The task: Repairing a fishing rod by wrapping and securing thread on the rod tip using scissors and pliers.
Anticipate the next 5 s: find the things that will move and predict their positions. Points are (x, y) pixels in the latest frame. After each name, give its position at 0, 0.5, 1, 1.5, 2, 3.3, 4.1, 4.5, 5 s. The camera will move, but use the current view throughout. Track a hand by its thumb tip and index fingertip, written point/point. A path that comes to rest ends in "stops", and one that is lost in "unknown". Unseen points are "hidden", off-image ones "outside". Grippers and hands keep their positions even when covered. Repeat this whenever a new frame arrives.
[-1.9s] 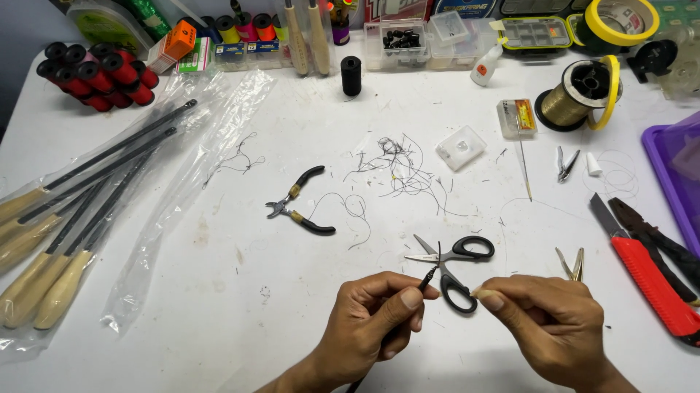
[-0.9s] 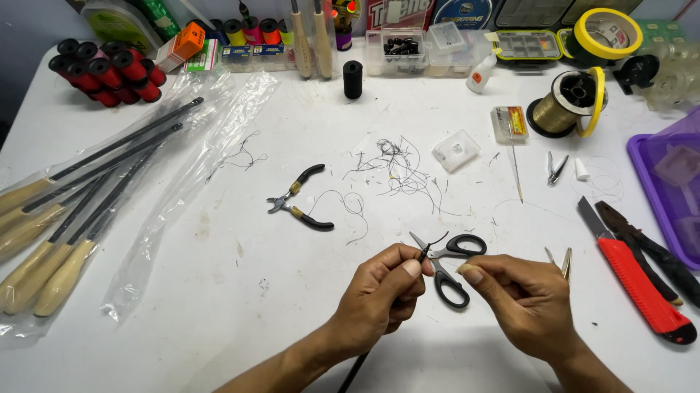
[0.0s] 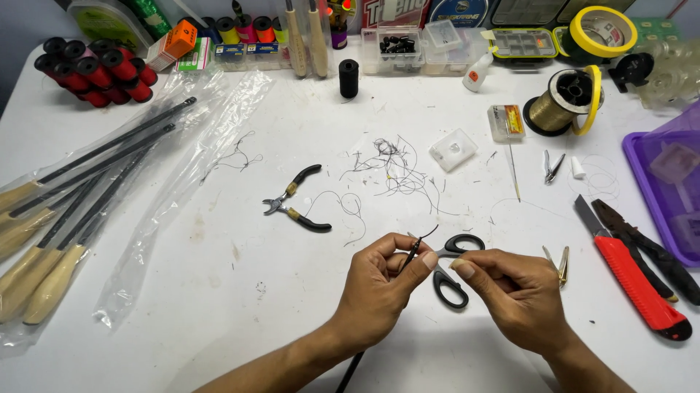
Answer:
black telescopic fishing rod: (407, 260) (401, 251) (397, 247) (401, 245) (404, 248) (407, 264) (407, 265) (408, 264) (407, 253)
long thin needle tool: (514, 172) (514, 172) (515, 153) (491, 163) (488, 163) (458, 267) (459, 266) (460, 267) (491, 166)
left hand: (435, 256)/(429, 262) (422, 249)/(420, 258) (417, 243)/(417, 252) (421, 243)/(420, 252) (423, 245)/(421, 253) (430, 258)/(429, 267) (431, 258)/(430, 266) (432, 258)/(430, 266) (427, 249)/(425, 259)
right hand: (461, 270)/(455, 267) (484, 219)/(473, 209) (516, 161)/(521, 169) (496, 165)/(500, 167) (493, 165)/(496, 166) (487, 271)/(494, 264) (486, 271)/(496, 266) (488, 271)/(498, 266) (506, 173)/(511, 175)

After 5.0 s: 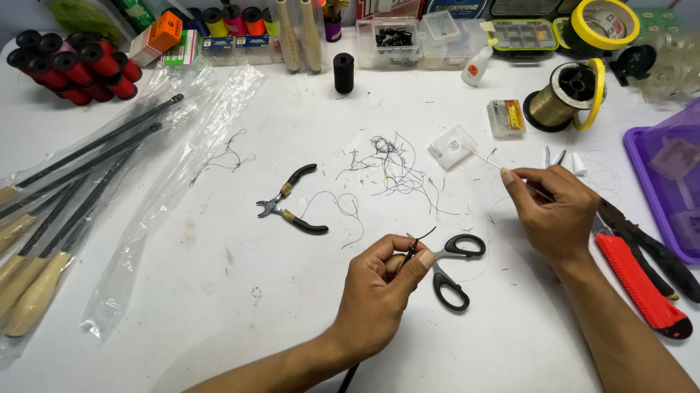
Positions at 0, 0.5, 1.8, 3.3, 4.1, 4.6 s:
long thin needle tool: (492, 165) (486, 161) (486, 272) (477, 273) (516, 142) (520, 167)
left hand: (428, 255)/(426, 265) (426, 251)/(424, 261) (423, 269)/(415, 244) (426, 271)/(416, 245) (417, 261)/(412, 238) (414, 261)/(414, 239)
right hand: (508, 172)/(512, 174) (495, 165)/(498, 167) (519, 281)/(532, 276) (507, 280)/(519, 276) (517, 150)/(522, 160) (545, 238)/(566, 236)

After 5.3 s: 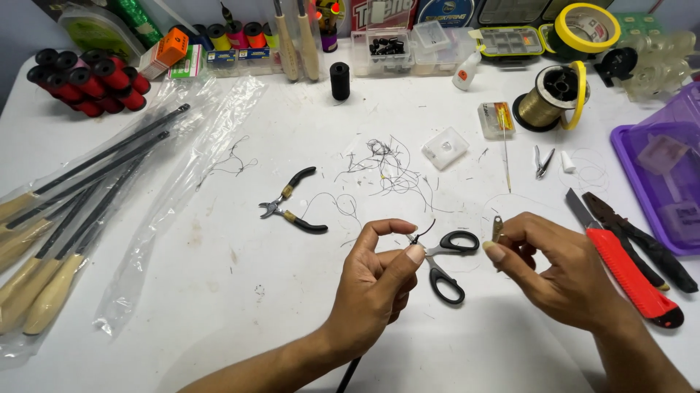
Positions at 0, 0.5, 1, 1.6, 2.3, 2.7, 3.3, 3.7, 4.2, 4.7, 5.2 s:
black telescopic fishing rod: (411, 246) (418, 260) (418, 253) (409, 249) (415, 262) (419, 275) (425, 280) (425, 280) (425, 280) (408, 265) (407, 261)
gold nail clipper: (498, 233) (488, 241) (490, 246) (488, 236) (466, 264) (462, 274) (463, 283) (463, 282) (463, 281) (522, 223) (524, 242)
left hand: (418, 251)/(413, 238) (436, 262)/(428, 242) (436, 250)/(436, 255) (430, 249)/(434, 254) (437, 266)/(440, 265) (441, 281)/(442, 285) (446, 291)/(437, 303) (446, 292)/(437, 305) (447, 292)/(445, 300) (431, 272)/(438, 276) (429, 265)/(431, 270)
right hand: (492, 250)/(505, 259) (497, 266)/(520, 222) (489, 269)/(519, 237) (489, 257)/(523, 226) (461, 284)/(494, 258) (466, 300)/(497, 280) (465, 308)/(500, 287) (469, 306)/(499, 288) (471, 304)/(500, 288) (506, 218)/(517, 208) (453, 269)/(437, 227)

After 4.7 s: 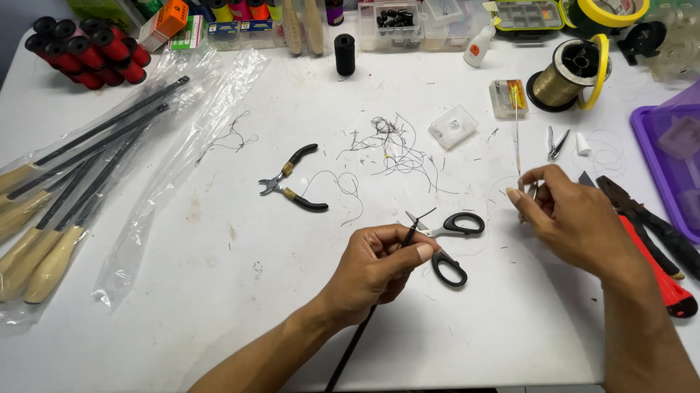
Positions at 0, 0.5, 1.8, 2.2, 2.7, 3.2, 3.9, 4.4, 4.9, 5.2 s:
black telescopic fishing rod: (406, 241) (406, 238) (357, 269) (349, 270) (348, 270) (345, 276) (347, 283) (352, 283) (359, 290) (364, 295)
gold nail clipper: (528, 202) (530, 221) stops
black-handled scissors: (443, 238) (443, 238) (443, 238) (437, 257) (459, 359) (457, 299) (627, 155) (634, 152) stops
left hand: (430, 248)/(437, 253) (428, 242)/(430, 248) (394, 224)/(400, 228) (388, 220)/(394, 222) (385, 218)/(393, 219) (385, 217)/(391, 219) (388, 217)/(394, 220) (392, 218)/(400, 221) (404, 229)/(410, 233) (411, 232)/(419, 239)
right hand: (511, 198)/(525, 188) (453, 246)/(438, 204) (456, 269)/(471, 263) (456, 307)/(464, 299) (527, 380)/(523, 387) (527, 346)/(520, 333) (602, 167)/(621, 166) outside (541, 318)/(527, 306) (453, 227)/(412, 201)

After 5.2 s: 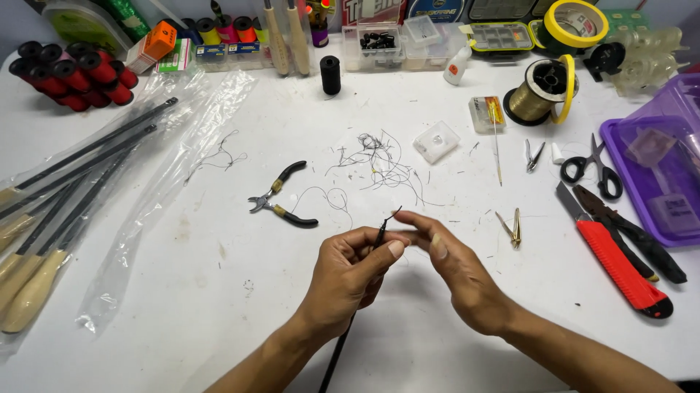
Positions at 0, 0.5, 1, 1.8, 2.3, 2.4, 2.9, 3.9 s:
black telescopic fishing rod: (354, 308) (351, 309) (358, 307) (401, 292) (455, 266) (451, 263) (422, 271) (426, 271)
left hand: (398, 244)/(406, 250) (396, 241)/(402, 249) (380, 243)/(396, 224) (390, 237)/(415, 244) (439, 285)/(434, 286) (438, 287)/(436, 286) (428, 278)/(426, 272) (431, 280)/(429, 274)
right hand: (437, 238)/(397, 214) (422, 256)/(411, 266) (436, 252)/(427, 256) (458, 222)/(448, 221) (566, 150)/(556, 155) (552, 161)/(541, 160) (477, 220)/(467, 225) (485, 206)/(472, 205)

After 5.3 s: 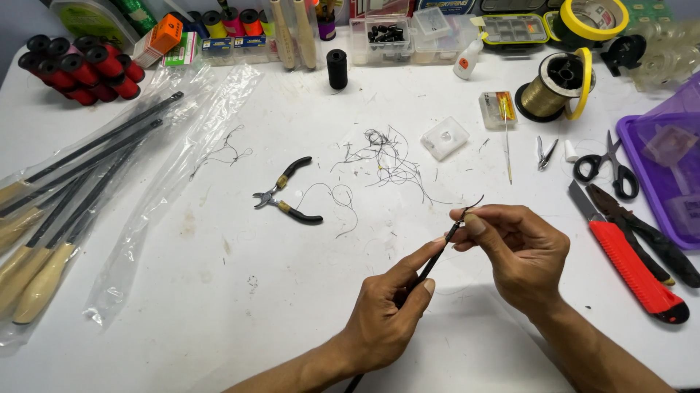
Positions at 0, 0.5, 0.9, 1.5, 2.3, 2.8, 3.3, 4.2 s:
black telescopic fishing rod: (422, 276) (419, 269) (429, 276) (430, 282) (418, 289) (418, 288) (434, 264) (455, 224)
left hand: (427, 285)/(441, 239) (422, 275)/(437, 234) (429, 286)/(446, 246) (429, 291)/(449, 249) (429, 268)/(444, 283) (429, 271)/(440, 286) (428, 270)/(441, 284) (428, 270)/(440, 276)
right hand: (472, 224)/(471, 214) (452, 238)/(444, 223) (466, 229)/(459, 230) (467, 232)/(464, 238) (445, 253)/(436, 260) (453, 237)/(444, 247) (487, 189)/(498, 150) (553, 60)/(534, 74)

